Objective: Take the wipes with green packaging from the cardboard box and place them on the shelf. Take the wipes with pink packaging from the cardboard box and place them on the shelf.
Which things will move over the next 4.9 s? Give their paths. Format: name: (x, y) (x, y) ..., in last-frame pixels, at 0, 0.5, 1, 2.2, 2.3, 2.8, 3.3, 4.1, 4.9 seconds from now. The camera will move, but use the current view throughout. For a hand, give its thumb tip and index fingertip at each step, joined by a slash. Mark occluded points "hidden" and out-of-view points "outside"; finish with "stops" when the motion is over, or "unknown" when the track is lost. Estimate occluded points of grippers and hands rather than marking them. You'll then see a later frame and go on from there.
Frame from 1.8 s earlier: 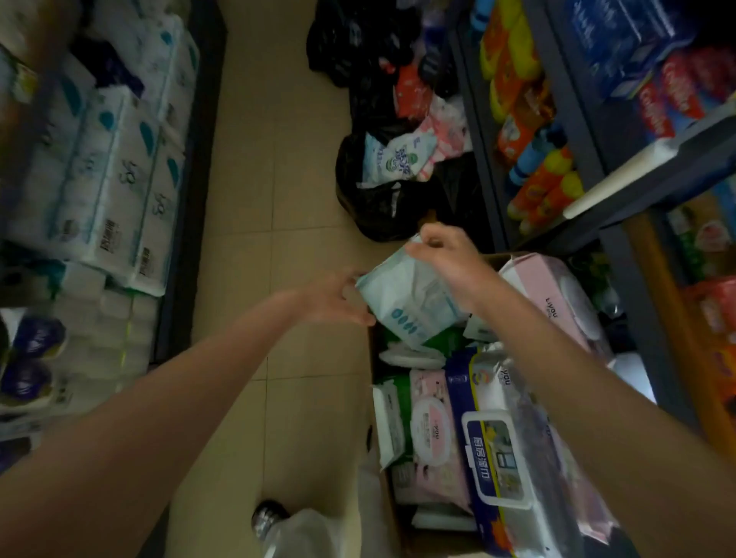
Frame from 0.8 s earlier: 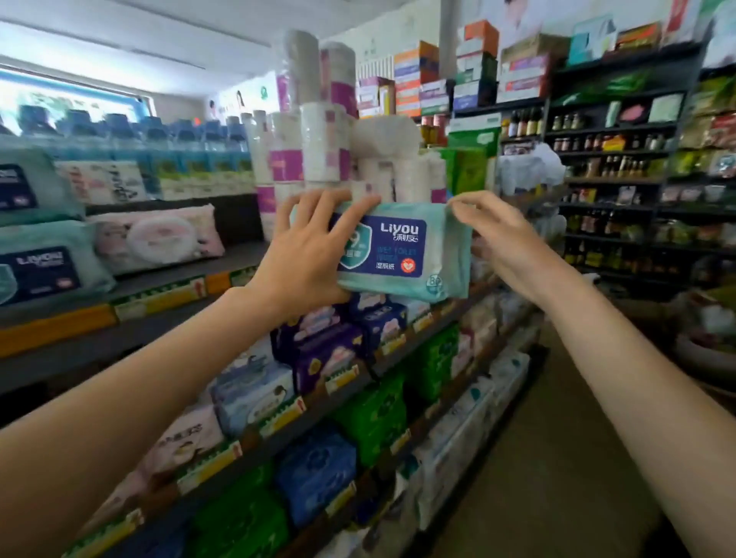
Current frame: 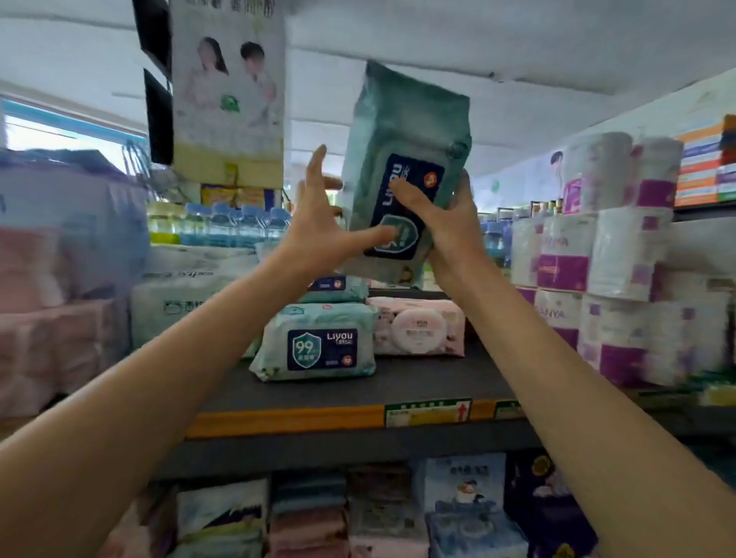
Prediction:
green Liyou wipes pack: (405, 173) (291, 203) (289, 168) (315, 275) (311, 272) hidden hidden hidden hidden
left hand: (401, 235)/(331, 147) (299, 211)/(300, 213) (304, 195)/(274, 127) (323, 287)/(324, 237) (335, 283)/(334, 239) outside unknown
right hand: (385, 185)/(421, 161) (326, 265)/(338, 177) (336, 237)/(353, 147) (410, 308)/(398, 252) (417, 316)/(408, 264) unknown

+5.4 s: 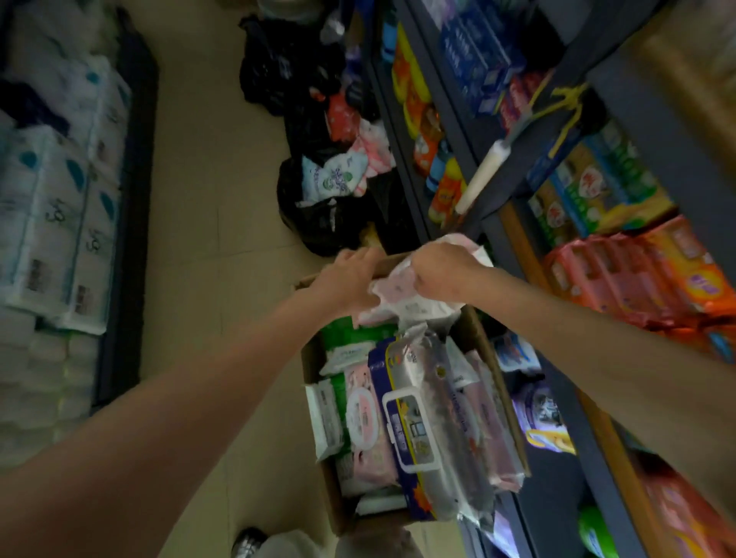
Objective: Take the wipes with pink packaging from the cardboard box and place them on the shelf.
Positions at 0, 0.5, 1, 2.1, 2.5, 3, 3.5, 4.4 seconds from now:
pink wipes pack with round lid: (420, 288) outside hidden hidden hidden hidden hidden hidden
large silver and blue wipes pack: (428, 426) (428, 426) (428, 426) (428, 426) (428, 426) (428, 426) (428, 426) (438, 414)
left hand: (377, 298)/(383, 249) (43, 302)/outside unknown
right hand: (422, 271)/(431, 281) outside unknown

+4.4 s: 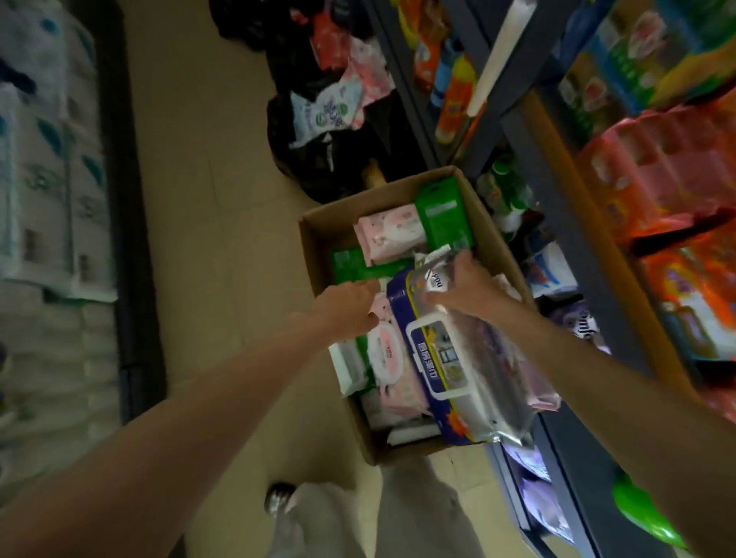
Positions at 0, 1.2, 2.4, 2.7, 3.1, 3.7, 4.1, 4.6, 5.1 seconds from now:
pink wipes pack with round lid: (393, 357) (368, 317) hidden hidden hidden hidden hidden hidden hidden
left hand: (374, 311)/(374, 286) (367, 286)/(337, 276) unknown
right hand: (413, 296)/(442, 269) (413, 282)/(407, 269) unknown

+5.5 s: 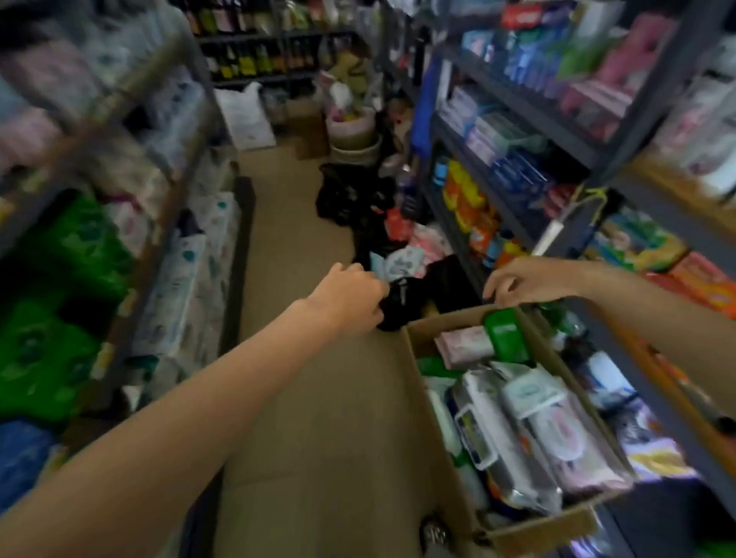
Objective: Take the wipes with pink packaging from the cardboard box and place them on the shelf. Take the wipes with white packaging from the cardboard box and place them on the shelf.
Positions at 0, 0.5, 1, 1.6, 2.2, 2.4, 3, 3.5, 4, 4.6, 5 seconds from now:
pink wipes pack with round lid: (572, 443) (572, 443) (572, 443) (574, 446) (504, 266) (394, 226) hidden hidden hidden hidden hidden
small white baby wipes pack: (532, 391) (532, 391) (526, 384) (514, 384) (532, 385) stops
left hand: (380, 299)/(383, 284) (509, 352)/(508, 345) (514, 374)/(514, 369) (520, 371)/(521, 350) (484, 325)/(467, 259) (403, 282)/(389, 207) unknown
right hand: (494, 304)/(487, 307) (562, 380)/(550, 368) (548, 361)/(542, 365) (550, 389)/(551, 391) (506, 247)/(517, 246) (401, 148)/(415, 146) unknown

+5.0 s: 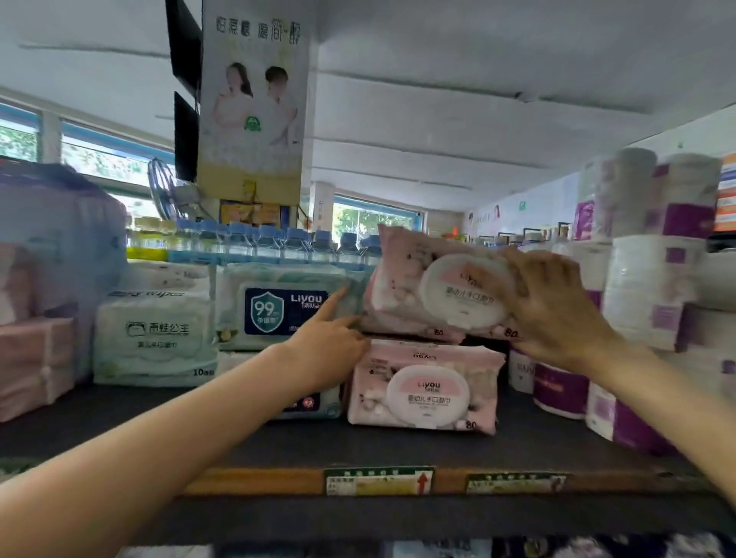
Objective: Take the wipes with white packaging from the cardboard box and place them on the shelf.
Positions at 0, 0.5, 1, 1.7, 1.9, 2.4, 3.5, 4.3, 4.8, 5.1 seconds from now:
pink wipes pack with round lid: (443, 290) (418, 314) (421, 315) hidden hidden hidden hidden hidden (413, 315) (413, 315)
left hand: (351, 355)/(373, 342) (369, 317)/(375, 304) (375, 347)/(391, 321) unknown
right hand: (502, 334)/(478, 257) (469, 356)/(424, 285) (510, 340)/(450, 289) unknown

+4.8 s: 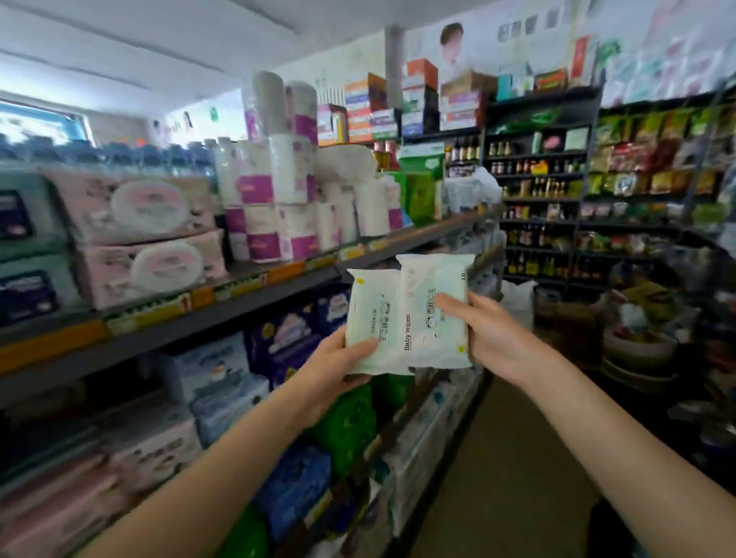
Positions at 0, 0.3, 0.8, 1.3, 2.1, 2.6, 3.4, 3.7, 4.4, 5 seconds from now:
small white baby wipes pack: (377, 321) (289, 271) (264, 163) (205, 144) outside outside hidden hidden hidden hidden
small white baby wipes pack: (436, 311) (348, 227) (296, 171) (236, 196) outside outside hidden hidden hidden hidden
left hand: (380, 338)/(384, 324) (291, 280)/(297, 271) (259, 175)/(265, 177) (202, 161)/(203, 168) outside outside (147, 335)/(171, 327) (505, 505)/(511, 492) outside outside
right hand: (434, 300)/(421, 291) (350, 215)/(347, 211) (292, 174)/(282, 130) (242, 193)/(228, 179) outside outside (197, 352)/(201, 335) outside/(648, 548) outside outside

